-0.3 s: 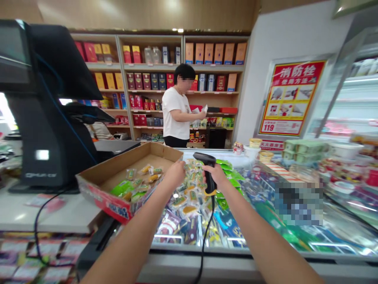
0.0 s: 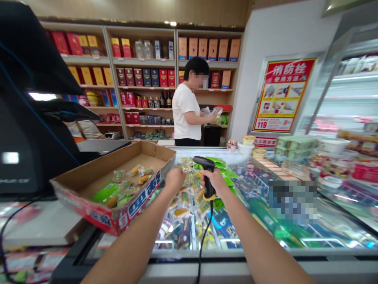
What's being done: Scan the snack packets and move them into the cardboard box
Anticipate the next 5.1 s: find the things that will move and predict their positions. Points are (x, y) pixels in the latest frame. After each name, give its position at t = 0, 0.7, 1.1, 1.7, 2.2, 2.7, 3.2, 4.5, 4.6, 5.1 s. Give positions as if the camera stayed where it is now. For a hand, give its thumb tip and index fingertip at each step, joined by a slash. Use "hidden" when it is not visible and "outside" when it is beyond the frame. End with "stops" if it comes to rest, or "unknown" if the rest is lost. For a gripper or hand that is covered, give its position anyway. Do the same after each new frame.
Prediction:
black handheld barcode scanner: (208, 171) (207, 172) (202, 176) (202, 177) (178, 163) (196, 169) (203, 173) (201, 176) stops
small clear snack packet: hidden hidden hidden hidden hidden hidden (176, 184) (178, 170) (178, 169) (176, 164)
left hand: (185, 173)/(183, 176) (183, 175)/(179, 172) (185, 170)/(177, 169) (183, 171)/(178, 170) (142, 157)/(143, 145) (169, 181)/(176, 180) (176, 189)/(175, 186) (182, 172)/(178, 169) (183, 172)/(178, 169) (176, 167)/(176, 165)
right hand: (200, 171)/(204, 177) (199, 171)/(201, 177) (196, 176)/(197, 178) (195, 176)/(196, 178) (169, 166)/(173, 169) (187, 169)/(191, 173) (196, 172)/(199, 176) (193, 176)/(196, 179) (193, 176)/(196, 180) (191, 174)/(193, 176)

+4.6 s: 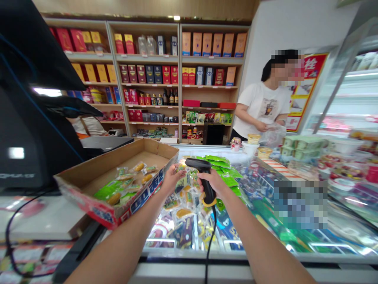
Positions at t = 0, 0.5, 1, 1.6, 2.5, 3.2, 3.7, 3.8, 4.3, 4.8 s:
black handheld barcode scanner: (204, 174) (203, 174) (177, 162) (208, 168) (205, 175) (204, 176) (175, 163) (174, 162) (222, 178) (210, 169)
left hand: (185, 170)/(181, 167) (179, 165)/(179, 163) (139, 153)/(140, 151) (169, 205)/(171, 201) (185, 172)/(180, 170) (185, 172)/(182, 169) (146, 158)/(143, 154) (152, 161)/(149, 157) (213, 210)/(213, 189) (194, 182)/(196, 177)
right hand: (196, 175)/(199, 178) (194, 172)/(196, 175) (168, 163)/(171, 166) (201, 168)/(203, 172) (197, 176)/(201, 179) (196, 177)/(199, 180) (165, 165)/(170, 168) (165, 164)/(170, 166) (214, 176)/(214, 177) (203, 168)/(205, 173)

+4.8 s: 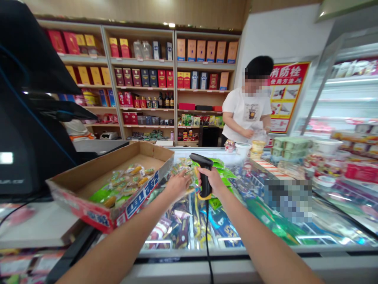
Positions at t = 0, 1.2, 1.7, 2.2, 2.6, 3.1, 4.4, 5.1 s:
black handheld barcode scanner: (204, 170) (207, 178) (208, 178) (207, 179) (208, 178) (208, 177) (170, 163) (201, 171)
clear packet with yellow snack: (188, 188) (178, 168) (175, 169) (173, 168) (177, 172) (178, 170) (139, 146) hidden
left hand: (189, 184)/(191, 178) (185, 174)/(178, 174) (181, 168)/(178, 170) (178, 165)/(175, 168) (186, 172)/(180, 172) (182, 172)/(178, 169) (133, 152)/(138, 150) (171, 182)/(174, 183)
right hand: (197, 170)/(200, 174) (200, 179)/(200, 181) (201, 179)/(199, 179) (201, 180)/(199, 180) (201, 179)/(199, 179) (201, 177)/(201, 179) (161, 164)/(164, 169) (194, 171)/(197, 176)

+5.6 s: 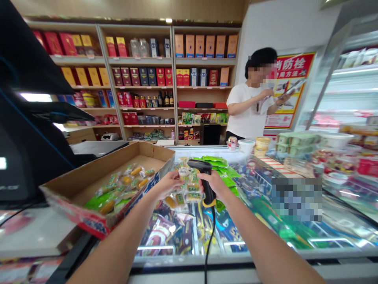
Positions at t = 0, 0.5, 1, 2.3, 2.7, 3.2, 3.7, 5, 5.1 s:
black handheld barcode scanner: (205, 175) (207, 174) (203, 178) (173, 164) (207, 171) (208, 172) (204, 176) (183, 166) (176, 162)
small clear snack packet: (179, 182) (179, 173) (179, 172) hidden hidden hidden hidden hidden hidden
small clear snack packet: hidden hidden hidden hidden (181, 196) (179, 178) (177, 172) (152, 147) hidden
left hand: (185, 184)/(183, 181) (187, 177)/(184, 170) (185, 176)/(181, 165) (144, 160)/(148, 158) (177, 210)/(182, 193) (185, 176)/(177, 176) (185, 176)/(179, 166) (151, 155)/(151, 156) (142, 151)/(143, 151)
right hand: (197, 175)/(200, 181) (198, 175)/(201, 179) (195, 180)/(200, 185) (164, 166)/(167, 170) (199, 171)/(202, 176) (200, 172)/(204, 177) (196, 177)/(199, 180) (175, 168)/(176, 170) (168, 164)/(169, 166)

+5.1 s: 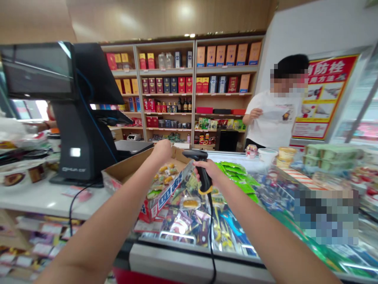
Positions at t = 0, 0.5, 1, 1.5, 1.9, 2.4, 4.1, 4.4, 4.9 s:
black handheld barcode scanner: (201, 163) (219, 173) (227, 177) (223, 182) (223, 182) (222, 181) (225, 177) stops
clear packet with yellow snack: (190, 204) (195, 205) (202, 169) (198, 172) (198, 172) (199, 171) hidden hidden hidden
small clear snack packet: hidden hidden hidden hidden hidden hidden (203, 184) (203, 170) (200, 170)
left hand: (170, 151)/(172, 151) (194, 210)/(196, 203) (207, 176)/(204, 172) (204, 176)/(200, 169) (204, 176)/(200, 170) (200, 174)/(203, 169) (206, 187)/(202, 183) (210, 176)/(202, 168) (205, 175)/(200, 167)
right hand: (193, 164)/(194, 166) (212, 173)/(214, 175) (219, 177)/(220, 180) (216, 183)/(218, 186) (215, 184)/(218, 187) (214, 181)/(214, 183) (217, 176)/(221, 182) (219, 175)/(220, 178) (218, 180)/(220, 182)

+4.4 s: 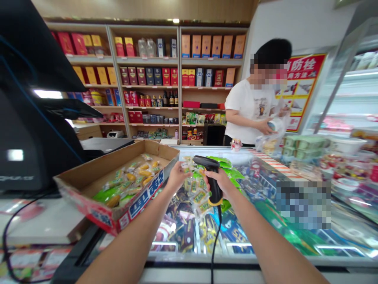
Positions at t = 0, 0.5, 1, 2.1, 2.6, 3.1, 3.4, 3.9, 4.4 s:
black handheld barcode scanner: (211, 173) (210, 175) (210, 175) (195, 163) (212, 172) (208, 174) (208, 177) (206, 178) (206, 179)
small clear snack packet: hidden hidden hidden hidden (183, 180) (183, 175) (183, 172) stops
left hand: (194, 173)/(186, 165) (189, 172)/(183, 163) (189, 172)/(184, 164) (169, 162)/(172, 162) (185, 178)/(184, 181) (188, 180)/(184, 172) (188, 178)/(183, 169) (187, 176)/(185, 164) (188, 177)/(186, 165)
right hand: (203, 172)/(204, 175) (202, 177)/(204, 179) (202, 178)/(206, 183) (188, 163)/(190, 166) (203, 171)/(208, 177) (201, 174)/(205, 180) (199, 178)/(203, 182) (198, 180)/(200, 181) (197, 181)/(202, 184)

